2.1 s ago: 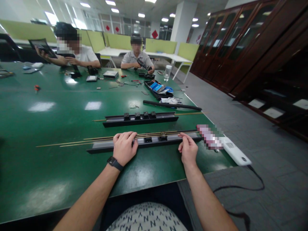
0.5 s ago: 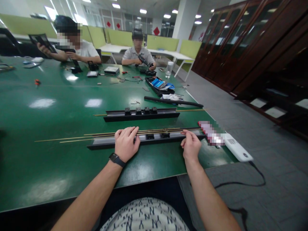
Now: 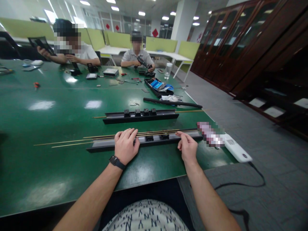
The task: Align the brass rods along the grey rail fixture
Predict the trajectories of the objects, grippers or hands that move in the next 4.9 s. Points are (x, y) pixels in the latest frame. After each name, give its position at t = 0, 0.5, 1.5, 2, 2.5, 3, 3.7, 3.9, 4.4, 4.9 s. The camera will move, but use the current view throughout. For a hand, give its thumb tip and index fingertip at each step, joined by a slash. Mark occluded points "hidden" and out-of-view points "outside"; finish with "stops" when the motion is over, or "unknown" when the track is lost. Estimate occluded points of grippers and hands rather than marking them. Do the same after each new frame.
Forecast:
thin brass rod: (115, 140) (115, 140) (121, 139) (120, 140) (112, 141) (115, 140) (123, 139) (122, 138) (114, 140) (110, 141)
right hand: (182, 134)/(178, 133) (181, 134)/(178, 132) (187, 134)/(184, 132) (186, 134)/(183, 133) (181, 135)/(177, 134) (184, 134)/(180, 132) (189, 134)/(186, 132) (188, 134)/(185, 133) (182, 135)/(178, 134) (178, 136)/(175, 134)

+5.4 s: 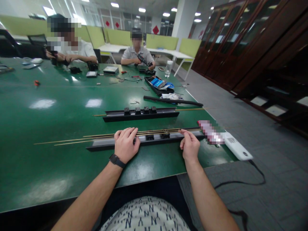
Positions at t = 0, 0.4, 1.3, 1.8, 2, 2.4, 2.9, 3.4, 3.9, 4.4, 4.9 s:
thin brass rod: (117, 137) (120, 137) (123, 137) (114, 139) (110, 139) (109, 139) (111, 138) (119, 138) (122, 137) (115, 139) (108, 139)
right hand: (185, 132)/(181, 130) (186, 132)/(183, 130) (189, 132)/(185, 131) (182, 133)/(178, 132) (178, 134)/(174, 132) (177, 134)/(173, 132) (179, 133)/(175, 131) (187, 131)/(183, 130) (188, 131)/(185, 130) (184, 132)/(180, 131) (176, 135)/(172, 131)

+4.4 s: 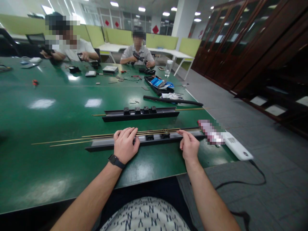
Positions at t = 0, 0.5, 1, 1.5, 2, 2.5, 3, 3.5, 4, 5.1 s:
thin brass rod: (115, 139) (107, 139) (106, 139) (108, 139) (116, 137) stops
right hand: (184, 132)/(180, 131) (176, 135)/(172, 131) (175, 136)/(171, 131) (178, 134)/(174, 131) (185, 132)/(181, 130) (183, 132)/(181, 129) stops

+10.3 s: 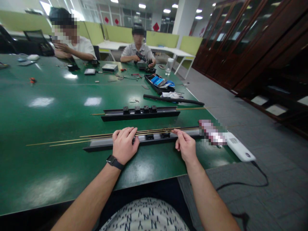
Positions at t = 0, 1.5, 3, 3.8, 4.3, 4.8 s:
thin brass rod: (112, 138) (118, 137) stops

